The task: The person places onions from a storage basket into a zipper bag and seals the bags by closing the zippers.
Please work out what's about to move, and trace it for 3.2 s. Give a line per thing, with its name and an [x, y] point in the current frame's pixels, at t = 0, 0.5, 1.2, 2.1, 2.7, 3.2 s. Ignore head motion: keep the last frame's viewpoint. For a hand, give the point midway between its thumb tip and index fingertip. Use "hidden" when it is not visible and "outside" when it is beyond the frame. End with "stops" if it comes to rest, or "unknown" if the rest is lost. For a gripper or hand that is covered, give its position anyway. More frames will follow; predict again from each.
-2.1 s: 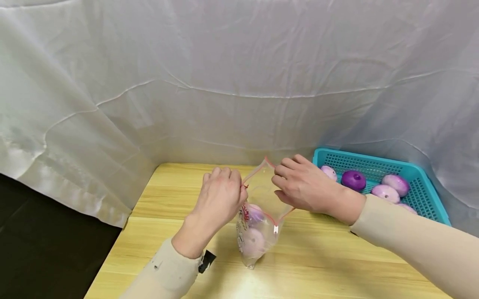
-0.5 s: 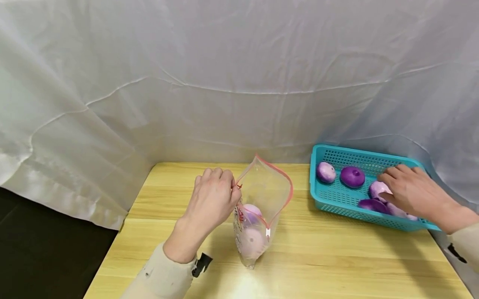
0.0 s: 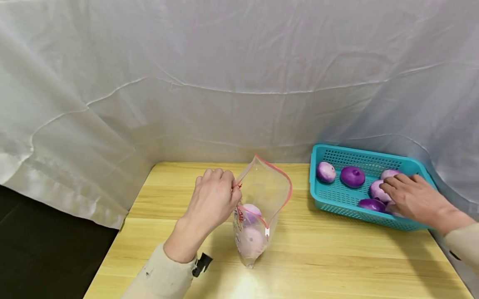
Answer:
large purple and white onion: [372, 206] [372, 206] [354, 195] [352, 192] [352, 184] [352, 177]
right hand: [382, 197] [374, 200] [358, 196] [361, 195] [358, 187] [358, 179]

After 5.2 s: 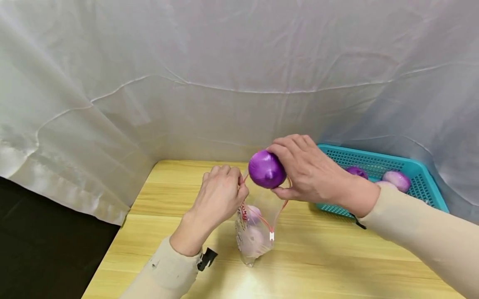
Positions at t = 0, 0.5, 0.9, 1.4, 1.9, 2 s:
large purple and white onion: [266, 169] [267, 187] [271, 184] [269, 189] [259, 219] [259, 219]
right hand: [273, 171] [273, 189] [277, 183] [274, 177] [278, 183] unknown

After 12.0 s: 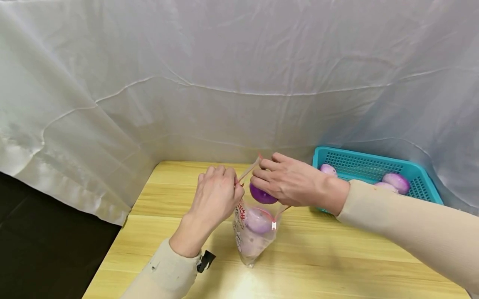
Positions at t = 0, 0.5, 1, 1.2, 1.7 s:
right hand: [266, 189] [274, 185] [280, 183] [283, 182] [285, 182]

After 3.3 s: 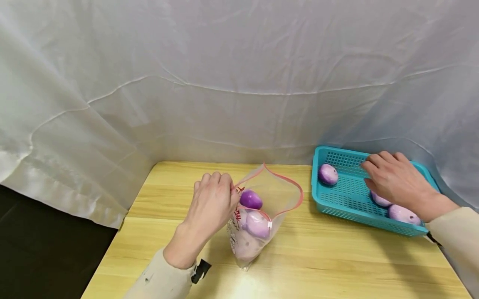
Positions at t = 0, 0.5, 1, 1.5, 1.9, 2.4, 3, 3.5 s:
pale lilac and purple onion: [405, 215] [405, 215] [403, 213] [387, 207] [369, 200] [363, 198] [358, 186] [348, 173]
right hand: [366, 174] [393, 193] [395, 201] [389, 197] [371, 200] [368, 192] [361, 187] [353, 175]

